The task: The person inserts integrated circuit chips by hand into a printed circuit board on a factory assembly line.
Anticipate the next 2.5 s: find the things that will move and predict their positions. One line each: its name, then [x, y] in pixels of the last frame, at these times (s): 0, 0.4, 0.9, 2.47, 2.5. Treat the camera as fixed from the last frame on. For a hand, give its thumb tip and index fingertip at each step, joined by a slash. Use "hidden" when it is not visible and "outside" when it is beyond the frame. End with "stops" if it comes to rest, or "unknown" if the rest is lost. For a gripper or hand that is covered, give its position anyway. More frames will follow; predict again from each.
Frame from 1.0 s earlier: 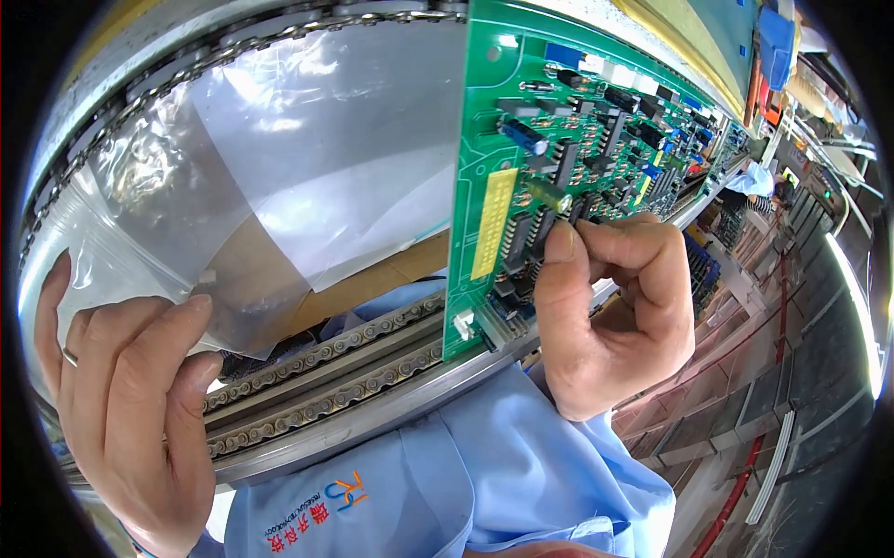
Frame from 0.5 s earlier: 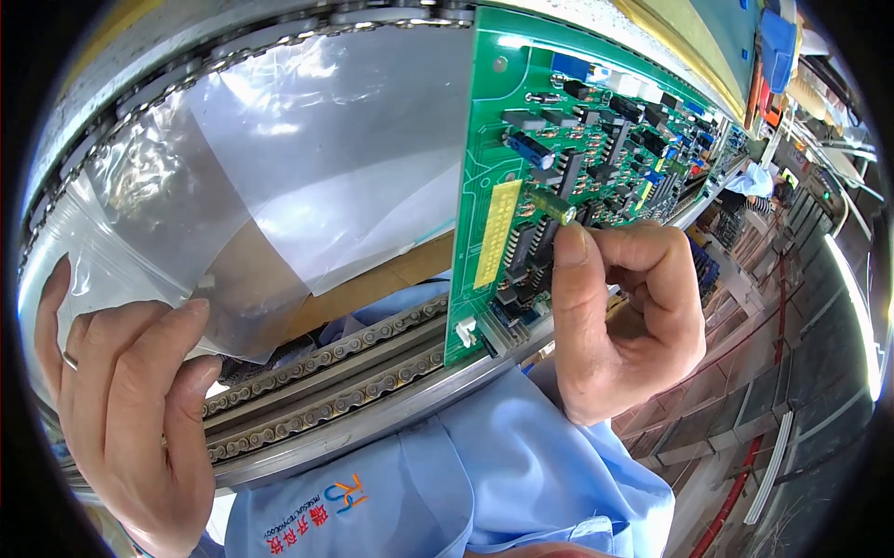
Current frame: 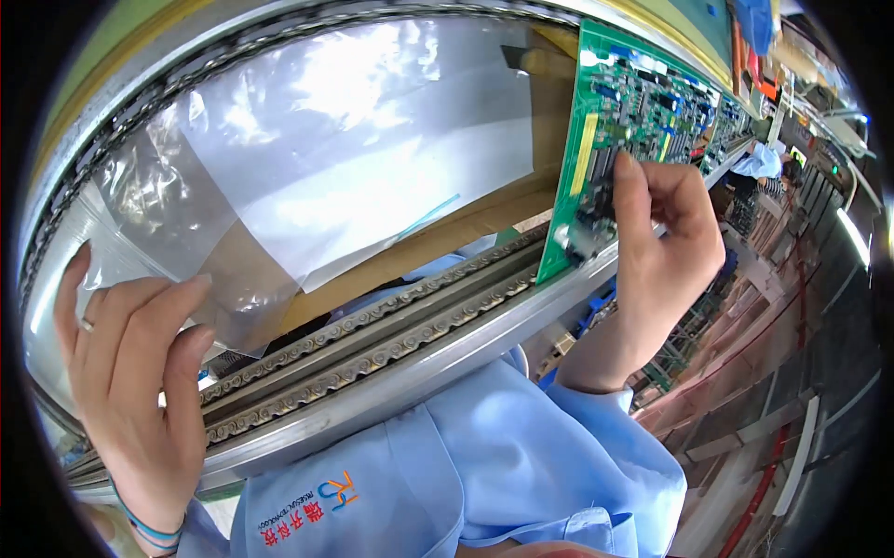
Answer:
black integrated circuit chip: [626, 151] [639, 138] [644, 143] [655, 137] [655, 137]
left hand: [186, 328]/[179, 292] [521, 216]/[508, 200] [575, 237]/[555, 231] [585, 230]/[567, 231] [585, 229]/[567, 231]
right hand: [620, 162]/[632, 179] [650, 142]/[652, 150] [644, 155]/[651, 165] [655, 152]/[659, 149] [654, 151]/[658, 150]

